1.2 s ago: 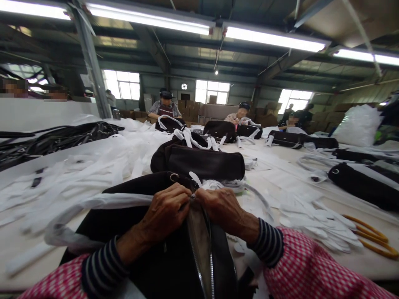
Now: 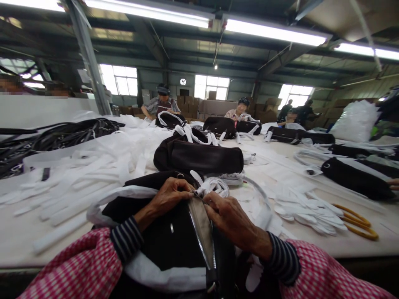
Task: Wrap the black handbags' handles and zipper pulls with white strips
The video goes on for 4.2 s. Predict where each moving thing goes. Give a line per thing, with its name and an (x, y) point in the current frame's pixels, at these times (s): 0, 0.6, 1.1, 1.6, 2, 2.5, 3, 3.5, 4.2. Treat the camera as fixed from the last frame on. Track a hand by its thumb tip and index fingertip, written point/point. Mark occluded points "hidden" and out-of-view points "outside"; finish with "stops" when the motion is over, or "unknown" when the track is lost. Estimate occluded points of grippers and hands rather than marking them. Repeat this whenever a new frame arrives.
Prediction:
small white wrapping strip: (198, 181) (198, 181) (198, 181) (198, 181) (198, 181) (198, 181) (196, 175) (199, 179) (188, 193)
left hand: (195, 195)/(193, 197) (194, 195)/(193, 196) (194, 195)/(195, 196) (194, 195)/(195, 195) (193, 194)/(195, 195) (194, 194)/(194, 198) (194, 197)/(195, 199) (192, 191)/(192, 197) (187, 190)/(190, 194)
right hand: (208, 207)/(203, 205) (211, 214)/(205, 209) (207, 214)/(202, 208) (204, 215)/(199, 206) (201, 210)/(199, 205) (198, 200)/(199, 192) (192, 187)/(193, 186) (199, 191)/(203, 195) (195, 208)/(203, 209)

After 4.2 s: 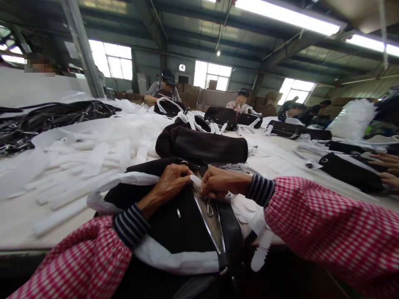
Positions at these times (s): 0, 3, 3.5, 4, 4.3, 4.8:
black handbag with white-wrapped handles: (178, 223) (182, 212) (181, 223) (183, 221) (180, 218) (181, 217)
small white wrapping strip: (196, 180) (201, 173) (207, 183) (202, 174) (200, 179) (200, 179)
left hand: (193, 178)/(195, 181) (208, 188)/(203, 194) (205, 186)/(200, 194) (204, 181)/(203, 188) (201, 178)/(201, 177) (200, 178)/(199, 181)
right hand: (201, 195)/(210, 196) (202, 183)/(201, 181) (211, 184)/(212, 188) (211, 165)/(212, 170) (205, 170)/(207, 175) (202, 171)/(202, 180)

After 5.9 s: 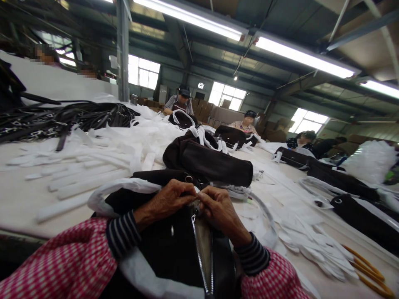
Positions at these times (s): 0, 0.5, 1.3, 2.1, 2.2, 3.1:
left hand: (198, 198)/(198, 202) (195, 198)/(196, 203) (200, 195)/(195, 201) (190, 200)/(194, 204) (190, 200)/(192, 205) (178, 209)/(184, 213)
right hand: (197, 193)/(200, 203) (195, 194)/(199, 207) (197, 194)/(200, 205) (211, 199)/(214, 207) (210, 204)/(214, 212) (205, 202)/(210, 211)

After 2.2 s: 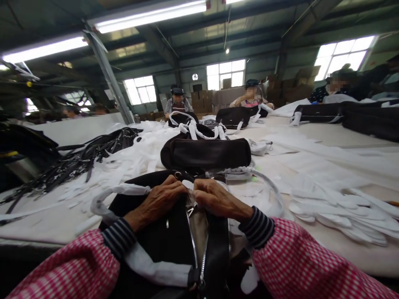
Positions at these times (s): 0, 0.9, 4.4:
black handbag with white-wrapped handles: (171, 233) (158, 242) hidden
left hand: (183, 194)/(189, 198) (173, 205)/(180, 207) (185, 156)/(184, 138)
right hand: (196, 194)/(200, 200) (194, 193)/(199, 200) (230, 146)/(229, 149)

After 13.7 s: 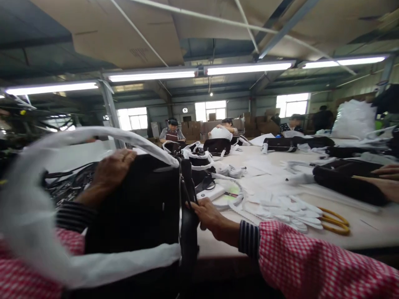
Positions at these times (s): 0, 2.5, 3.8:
black handbag with white-wrapped handles: (143, 216) (163, 230) (161, 221)
right hand: (187, 204)/(194, 216) (198, 219)/(198, 220) (198, 217)/(198, 218)

